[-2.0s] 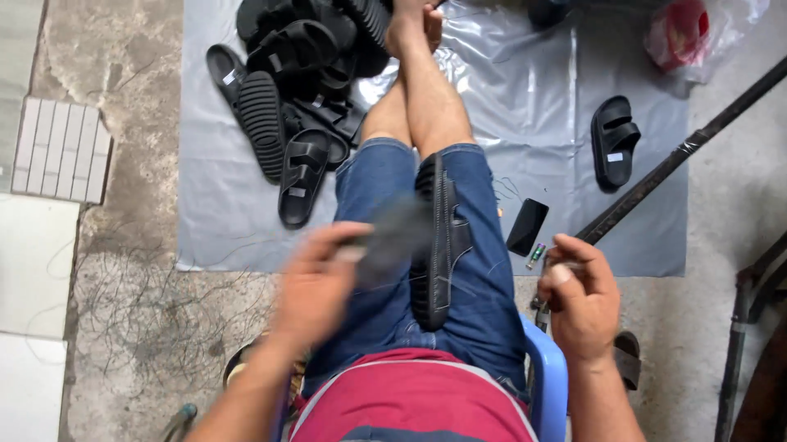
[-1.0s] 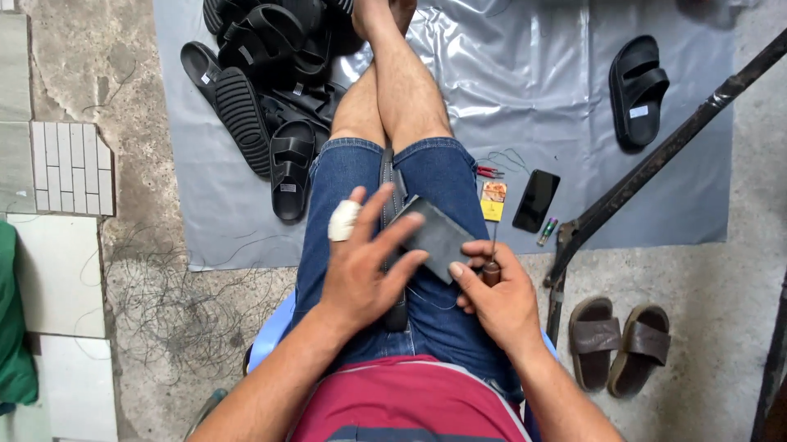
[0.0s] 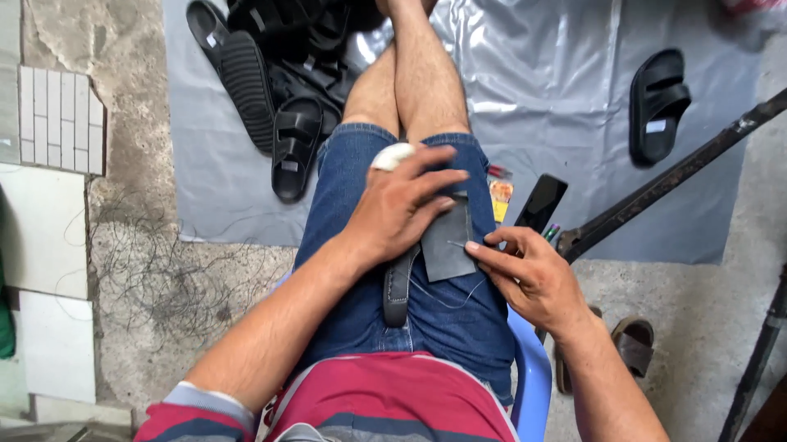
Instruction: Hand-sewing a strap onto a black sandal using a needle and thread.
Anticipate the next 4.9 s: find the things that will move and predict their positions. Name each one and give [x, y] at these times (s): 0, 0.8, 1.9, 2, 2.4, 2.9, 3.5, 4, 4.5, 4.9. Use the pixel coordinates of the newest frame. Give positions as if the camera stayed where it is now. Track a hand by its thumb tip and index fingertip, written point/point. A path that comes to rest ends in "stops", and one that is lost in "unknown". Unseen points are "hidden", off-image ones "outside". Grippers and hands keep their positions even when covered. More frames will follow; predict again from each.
dark grey sandpaper piece: [448, 238] [464, 237] [462, 237] stops
left hand: [448, 208]/[463, 182] [453, 257]/[468, 200] [460, 272]/[466, 203] [460, 273]/[466, 203] [459, 274]/[465, 204] stops

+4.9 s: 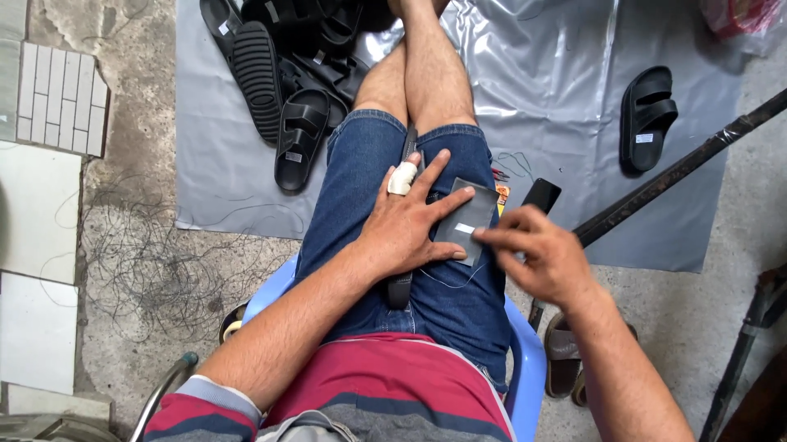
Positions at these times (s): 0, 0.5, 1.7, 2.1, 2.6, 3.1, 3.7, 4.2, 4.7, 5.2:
wooden-handled sewing awl: [494, 238] [496, 237] [497, 229] [499, 226] [504, 221] [501, 233] [506, 227] [506, 225] [504, 232] [497, 242]

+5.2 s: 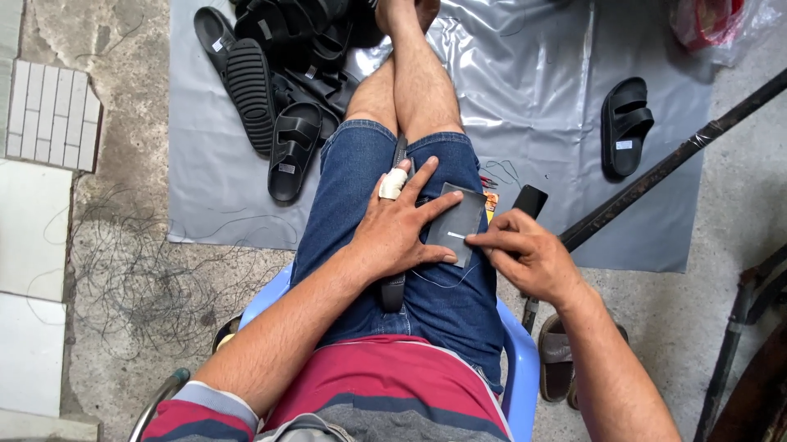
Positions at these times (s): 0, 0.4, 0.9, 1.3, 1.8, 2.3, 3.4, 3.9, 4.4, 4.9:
wooden-handled sewing awl: [486, 243] [488, 239] [492, 234] [489, 240] [484, 238] [502, 215] [490, 233] stops
right hand: [489, 245]/[471, 232] [489, 245]/[472, 230] [495, 242]/[476, 229] [491, 246]/[473, 233] [485, 247]/[467, 232] [504, 227]/[494, 207] [480, 245]/[474, 227] [480, 244]/[471, 226] stops

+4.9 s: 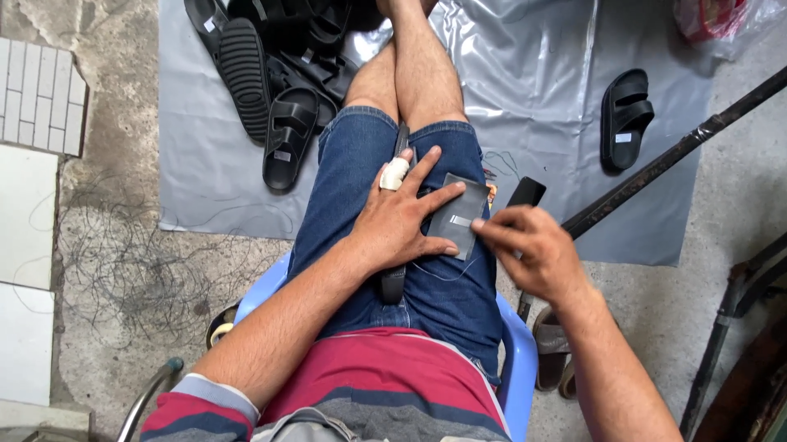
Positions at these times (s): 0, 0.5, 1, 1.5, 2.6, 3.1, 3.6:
wooden-handled sewing awl: [491, 231] [491, 234] [495, 234] [494, 232] [485, 245] stops
right hand: [485, 241]/[473, 224] [488, 244]/[475, 228] [490, 246]/[479, 230] [490, 246]/[479, 231] [488, 255]/[475, 238] stops

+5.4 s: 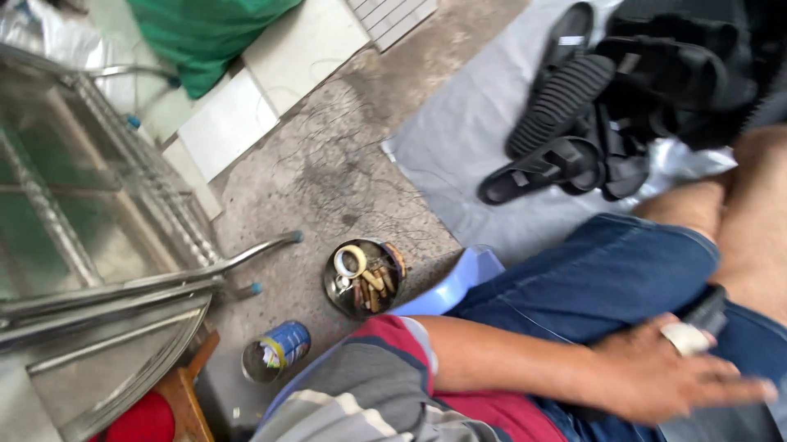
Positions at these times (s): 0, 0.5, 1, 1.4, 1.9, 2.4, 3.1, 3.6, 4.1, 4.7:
dark grey sandpaper piece: [719, 425] [555, 210] [376, 274] [371, 270] [371, 270] [371, 270] [371, 270] [371, 270] hidden hidden
black sandal with white stitching: [703, 313] [703, 313] [703, 313] [703, 313] [703, 313] [703, 313] [703, 313] [703, 313] [703, 313] outside
wooden-handled sewing awl: hidden hidden hidden [507, 295] hidden hidden hidden hidden [657, 414] [646, 432]
left hand: [689, 403]/[767, 394] [542, 218]/[564, 193] [373, 283]/[367, 266] [470, 325]/[503, 283] [350, 266]/[345, 266] [354, 253]/[355, 270] [348, 256]/[339, 254] [358, 246]/[339, 244] outside/[660, 409] [614, 440]/[653, 375]

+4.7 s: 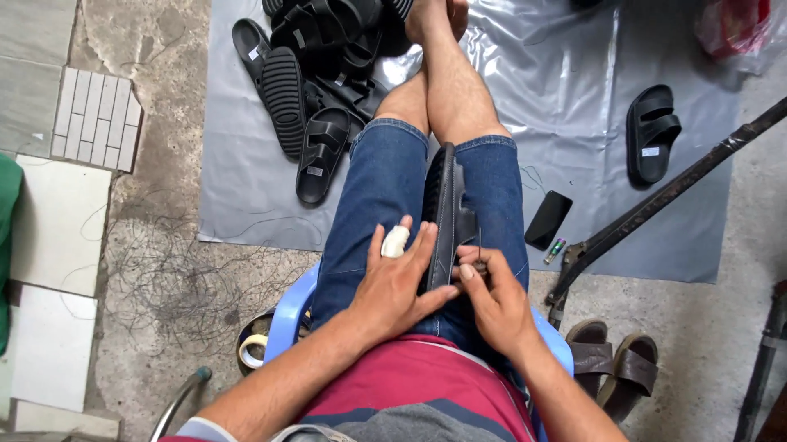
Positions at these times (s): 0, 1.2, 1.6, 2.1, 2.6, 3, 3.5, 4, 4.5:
black sandal with white stitching: [448, 221] [447, 209] [445, 206] [444, 206] [446, 207] [446, 208] [446, 205] [447, 201] [437, 200]
wooden-handled sewing awl: [467, 266] [526, 237] [467, 245] [466, 245] [468, 246] [469, 248] [464, 249] stops
left hand: [452, 293]/[433, 228] [419, 267]/[429, 221] [434, 271]/[438, 212] [433, 271]/[439, 213] [435, 271]/[440, 213] [437, 272]/[441, 213] [442, 273]/[444, 214] [443, 276]/[448, 213] [409, 269]/[414, 273]
right hand: [465, 270]/[463, 264] [529, 262]/[513, 236] [477, 257]/[453, 247] [474, 255]/[448, 244] [480, 257]/[451, 247] [487, 264]/[453, 248] [473, 265]/[456, 248] [463, 262]/[453, 250] [471, 265]/[454, 248]

